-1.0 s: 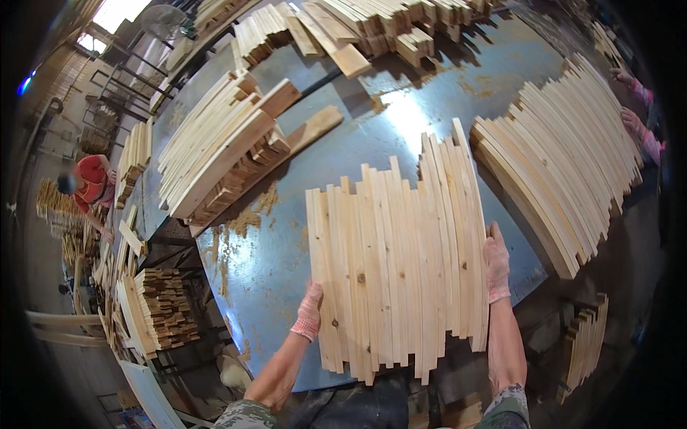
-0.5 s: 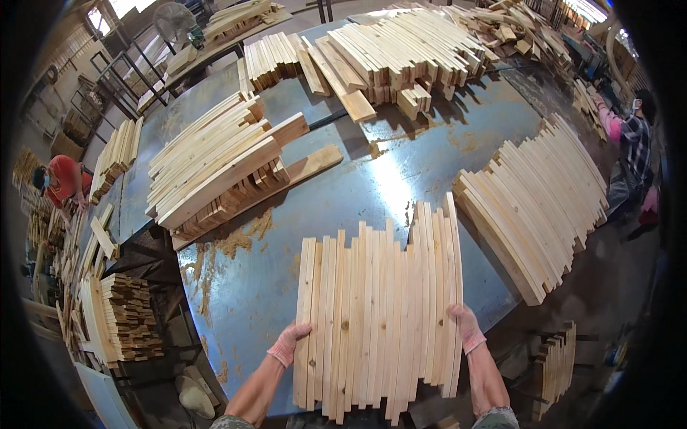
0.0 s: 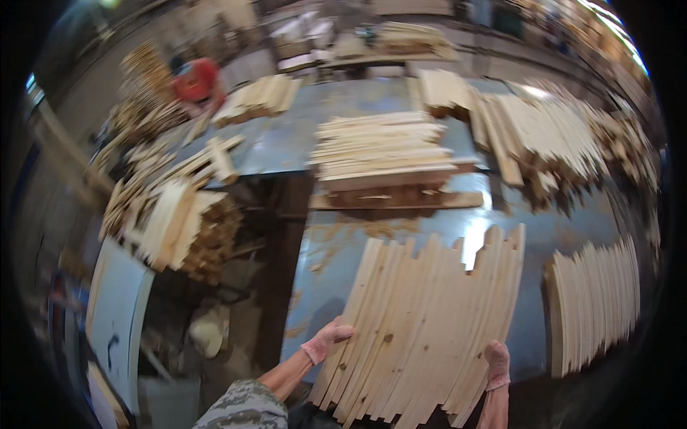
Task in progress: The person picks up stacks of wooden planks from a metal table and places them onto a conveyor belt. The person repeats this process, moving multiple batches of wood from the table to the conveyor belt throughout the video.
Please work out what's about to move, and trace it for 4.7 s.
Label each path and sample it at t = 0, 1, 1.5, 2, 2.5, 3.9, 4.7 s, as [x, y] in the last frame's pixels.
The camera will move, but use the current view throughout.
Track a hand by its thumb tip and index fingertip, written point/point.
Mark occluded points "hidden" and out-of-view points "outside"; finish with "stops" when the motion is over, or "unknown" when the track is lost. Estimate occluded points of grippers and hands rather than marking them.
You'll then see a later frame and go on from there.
large batch of wooden planks: [421, 327] [135, 322] [119, 332] [108, 333] [106, 326] [106, 326] [103, 321]
small bunch of wooden planks: hidden hidden hidden hidden [98, 356] [103, 356] [108, 376]
left hand: [352, 330]/[357, 319] [122, 358]/[127, 354] [102, 351]/[109, 353] [104, 361]/[104, 363] [122, 383]/[114, 376] [116, 398]/[117, 387] unknown
right hand: [494, 342]/[493, 351] [143, 271]/[148, 275] [119, 288]/[120, 290] [109, 292]/[117, 286] [116, 385]/[115, 369] [108, 379]/[103, 359] [103, 349]/[96, 339]

